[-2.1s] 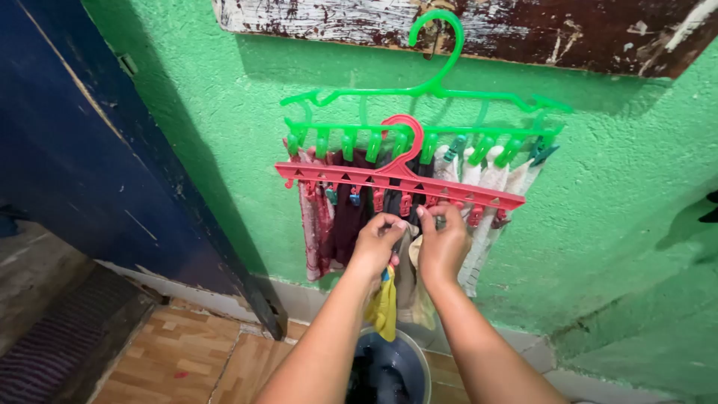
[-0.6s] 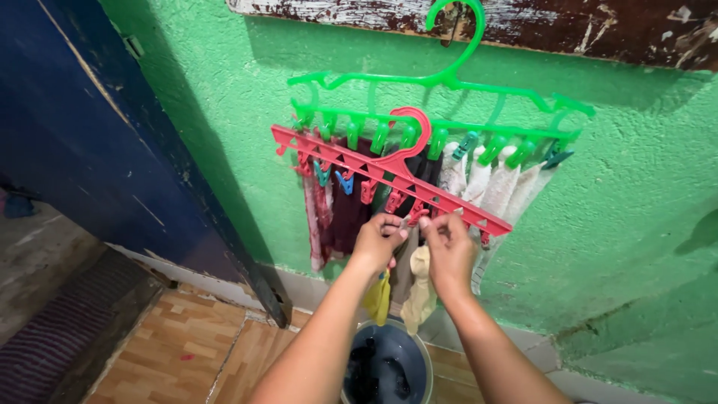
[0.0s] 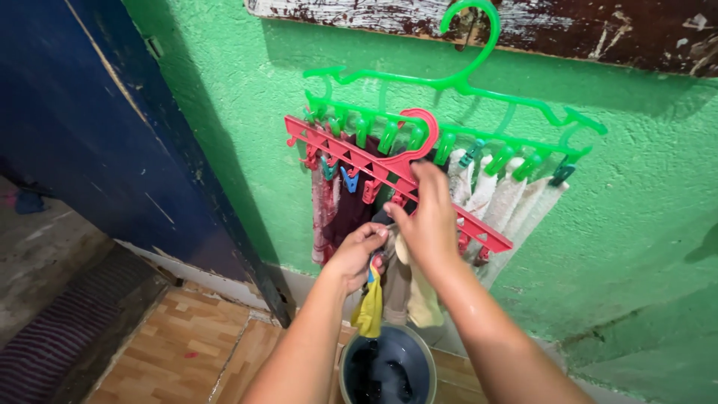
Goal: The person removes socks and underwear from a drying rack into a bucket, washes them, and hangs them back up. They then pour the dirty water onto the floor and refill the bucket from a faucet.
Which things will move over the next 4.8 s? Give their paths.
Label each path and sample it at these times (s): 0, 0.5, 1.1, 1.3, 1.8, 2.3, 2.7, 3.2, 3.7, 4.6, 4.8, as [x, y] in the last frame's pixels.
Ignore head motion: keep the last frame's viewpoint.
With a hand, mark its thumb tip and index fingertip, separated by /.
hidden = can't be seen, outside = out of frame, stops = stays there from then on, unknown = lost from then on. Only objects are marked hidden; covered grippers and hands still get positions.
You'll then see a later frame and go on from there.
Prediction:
gray-beige underwear: [397, 283] [384, 272] [396, 265] [395, 265] [396, 272] [401, 262] [400, 265] [402, 264] [393, 266] [391, 254] [390, 259]
cream underwear: [421, 290] [399, 282] [409, 285] [405, 281] [409, 286] [419, 276] [415, 280] [420, 277] [415, 268] stops
yellow patterned underwear: [369, 305] [362, 283] [377, 285] [374, 278] [375, 278] [378, 274] [374, 275] [377, 275] [370, 278] [365, 288] [365, 297]
left hand: [385, 232]/[385, 233] [392, 214]/[396, 211] [400, 208]/[408, 206] [402, 207]/[408, 211] [398, 205]/[404, 216] [398, 205]/[402, 213] [400, 204]/[400, 214] [400, 207]/[405, 216] [400, 209]/[402, 220] [385, 223]/[383, 225] [390, 231]/[390, 229]
right hand: [388, 207]/[416, 168] [394, 213]/[408, 208] [406, 211]/[415, 202] [404, 215]/[414, 200] [398, 220]/[408, 212] [411, 219]/[415, 212] [415, 223]/[414, 217] [414, 218]/[416, 211] [408, 208]/[420, 170] [403, 213]/[406, 190] [403, 212]/[410, 183]

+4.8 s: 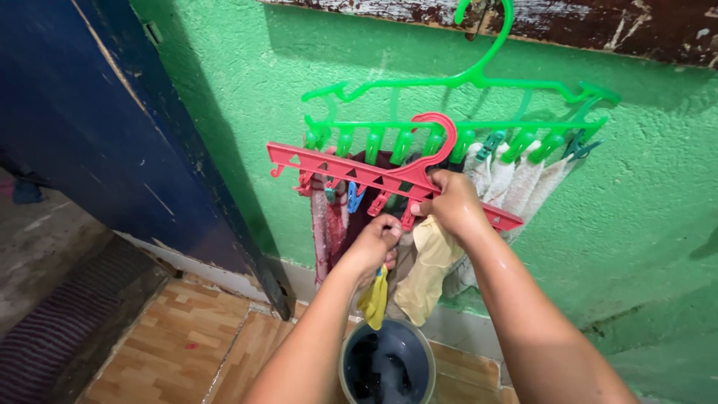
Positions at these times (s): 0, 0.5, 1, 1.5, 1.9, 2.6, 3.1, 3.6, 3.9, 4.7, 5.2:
red clip hanger: [404, 181] [405, 178] [410, 173] [410, 173] [410, 173] [410, 173] [407, 165] [404, 173] [404, 177] [414, 173] [414, 173]
gray-beige underwear: [402, 260] [402, 255] [425, 238] stops
cream underwear: [425, 269] [424, 275] [414, 293] [391, 322] [399, 297] [360, 278] [362, 258] [372, 262] [379, 236] stops
yellow patterned underwear: [375, 299] [381, 300] [371, 338] [354, 344] [361, 346] [337, 296] [343, 280] [348, 285] [373, 298] [385, 301] [419, 303]
left hand: [401, 230]/[401, 229] [400, 223]/[398, 216] [401, 278]/[388, 277] [400, 288]/[408, 266] [378, 278]/[364, 249] [368, 217]/[364, 219] [363, 202]/[364, 203] [374, 213]/[372, 213] [370, 203]/[365, 206] [380, 244]/[388, 223] [422, 289]/[420, 276]
right hand: [416, 211]/[423, 181] [411, 215]/[429, 179] [417, 247]/[426, 243] [427, 272]/[418, 280] [419, 282]/[425, 278] [389, 212]/[402, 191] [374, 178]/[389, 175] [380, 186]/[385, 191] [381, 192]/[386, 196] [396, 294]/[390, 276] [437, 290]/[421, 245]

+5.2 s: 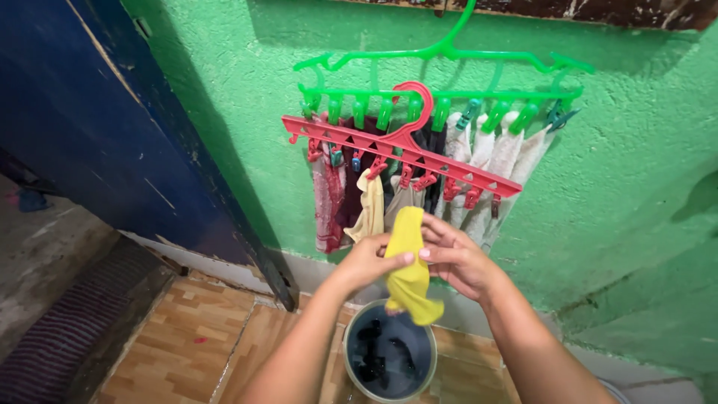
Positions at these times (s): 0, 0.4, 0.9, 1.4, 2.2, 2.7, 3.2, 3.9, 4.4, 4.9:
yellow patterned underwear: [408, 269] [394, 264] [433, 270] [433, 263] [436, 251] [422, 254] [427, 245] [424, 253] [416, 255] [430, 260]
left hand: [411, 257]/[410, 247] [394, 214]/[399, 210] [414, 264]/[416, 260] [430, 235]/[424, 224] [443, 197]/[446, 189] [437, 198]/[443, 200] [441, 193]/[444, 203] [439, 199]/[442, 205] [435, 202]/[441, 215] [428, 222]/[429, 222]
right hand: [423, 252]/[407, 215] [420, 305]/[407, 293] [439, 270]/[428, 239] [460, 226]/[476, 222] [458, 197]/[470, 178] [456, 207]/[463, 198] [457, 212]/[461, 204] [455, 206]/[462, 196] [444, 213]/[450, 171] [444, 205]/[450, 178]

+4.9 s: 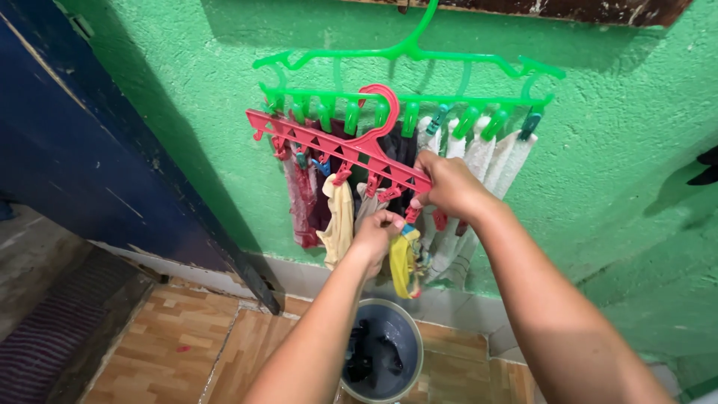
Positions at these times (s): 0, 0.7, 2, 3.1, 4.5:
yellow patterned underwear: [406, 260] [402, 235] hidden hidden hidden
left hand: [403, 221]/[404, 222] [379, 232]/[377, 214] [358, 332]/[357, 326] [366, 327]/[372, 333] [368, 327]/[359, 312]
right hand: [415, 205]/[420, 177] [415, 198]/[424, 173] [375, 357]/[371, 318] [383, 317]/[381, 309] [371, 325]/[364, 318]

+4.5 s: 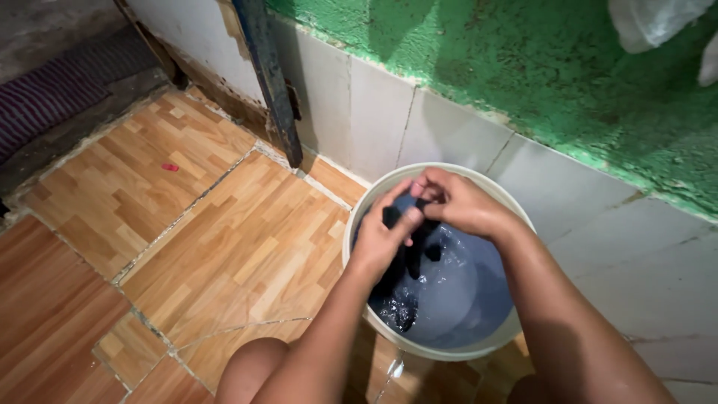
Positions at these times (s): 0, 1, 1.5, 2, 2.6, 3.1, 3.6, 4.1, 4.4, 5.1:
left hand: [417, 212]/[408, 182] [417, 227]/[407, 219] [396, 206]/[391, 217] [410, 212]/[395, 198] [407, 217]/[399, 197] [402, 210]/[412, 225] [399, 219]/[383, 212] [411, 214]/[398, 212] [406, 207]/[389, 215] [406, 221]/[400, 196]
right hand: [423, 214]/[415, 197] [431, 212]/[419, 198] [424, 225]/[425, 206] [421, 190]/[417, 203] [422, 229]/[421, 227] [453, 204]/[446, 200] [431, 279]/[434, 274] [436, 207]/[432, 196] [404, 224]/[403, 232] [422, 226]/[420, 214]

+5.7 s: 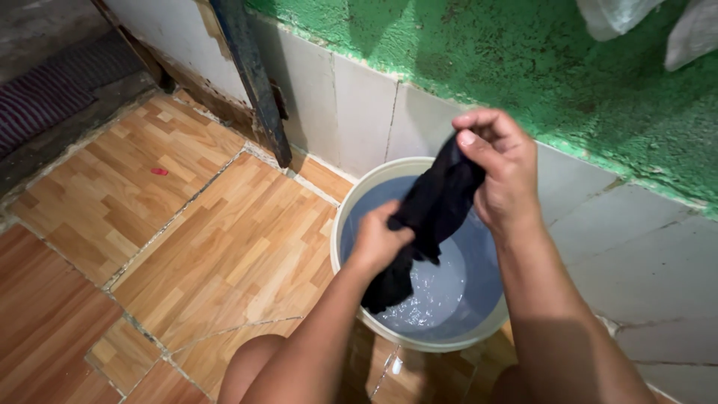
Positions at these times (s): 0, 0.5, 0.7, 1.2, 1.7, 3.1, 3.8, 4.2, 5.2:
bunch of black socks: [424, 224] [424, 215] [416, 228] [466, 202] outside hidden hidden hidden outside
left hand: [413, 232]/[411, 211] [441, 197]/[426, 173] [455, 148]/[421, 156] [585, 57]/[504, 63] outside outside unknown
right hand: [467, 142]/[467, 132] [468, 168]/[419, 181] [463, 136]/[434, 151] [559, 49]/[520, 113] unknown

